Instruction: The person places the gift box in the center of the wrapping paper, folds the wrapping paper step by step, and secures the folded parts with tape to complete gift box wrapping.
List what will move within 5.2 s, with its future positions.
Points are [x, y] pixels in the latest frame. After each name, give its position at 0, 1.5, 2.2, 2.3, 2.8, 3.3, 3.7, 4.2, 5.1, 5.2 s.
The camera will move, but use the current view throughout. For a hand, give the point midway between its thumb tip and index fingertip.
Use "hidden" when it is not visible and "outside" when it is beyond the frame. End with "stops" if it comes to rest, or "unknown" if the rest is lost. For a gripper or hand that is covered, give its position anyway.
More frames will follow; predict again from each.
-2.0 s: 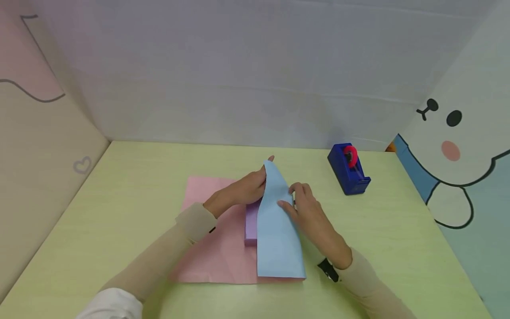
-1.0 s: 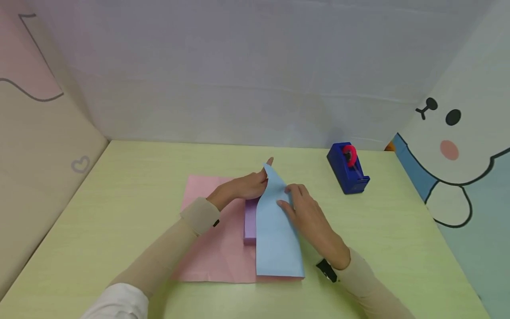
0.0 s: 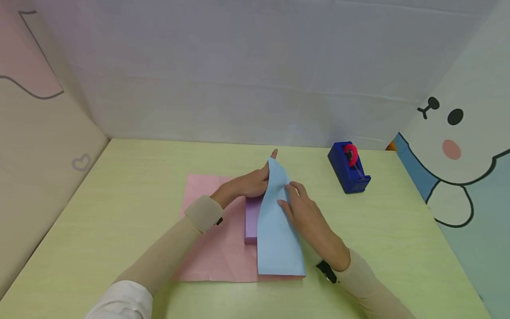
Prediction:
left hand: [276, 163] [257, 190] [259, 195] stops
right hand: [282, 195] [270, 201] [282, 190] [282, 189] [274, 204] [272, 209] [282, 194] [289, 173] stops

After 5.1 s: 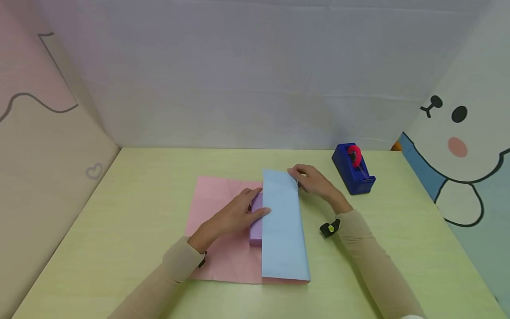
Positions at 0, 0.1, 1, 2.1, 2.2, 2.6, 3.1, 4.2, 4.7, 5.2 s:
left hand: [264, 199] [264, 199] [262, 198] [271, 180] [272, 178] [277, 172] [284, 173] [265, 167] [248, 182] [228, 193]
right hand: [289, 175] [290, 175] [288, 180] [283, 206] [283, 207] [283, 207] stops

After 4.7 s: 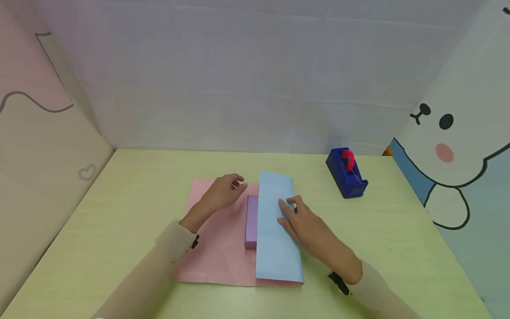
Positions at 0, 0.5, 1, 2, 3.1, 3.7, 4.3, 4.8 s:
pink and blue wrapping paper: [241, 231] [242, 231] [242, 231] [241, 231] [241, 229] [243, 227] [248, 226] [261, 225]
left hand: [244, 184] [224, 195] [209, 203] [191, 212] [188, 218] [190, 207] [201, 201] [219, 198]

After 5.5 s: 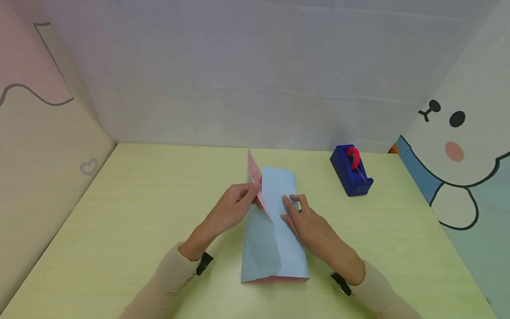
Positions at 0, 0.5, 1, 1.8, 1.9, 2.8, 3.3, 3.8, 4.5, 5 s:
left hand: [259, 196] [274, 203] [281, 208] [273, 201] [268, 193] [252, 181] [258, 183] [264, 169] [269, 161] [269, 160]
right hand: [282, 209] [283, 209] [284, 209] [286, 218] stops

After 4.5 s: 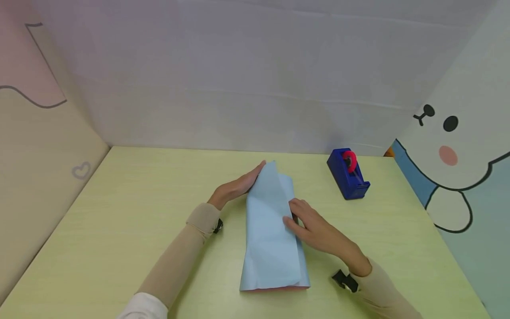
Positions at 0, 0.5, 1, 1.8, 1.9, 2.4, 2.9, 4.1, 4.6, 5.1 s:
left hand: [266, 164] [267, 164] [251, 172] [255, 176] [258, 177] [254, 188] [257, 210] [260, 223] [265, 228] [267, 231]

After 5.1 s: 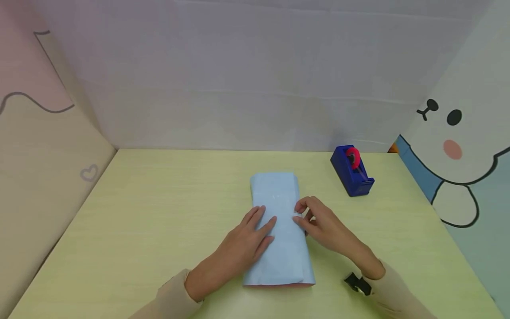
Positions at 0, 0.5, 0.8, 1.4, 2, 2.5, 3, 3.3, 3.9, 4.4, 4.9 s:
right hand: [294, 216] [309, 208] [323, 198] [349, 185] [364, 179] [365, 178] [363, 176] [365, 176] [367, 182] stops

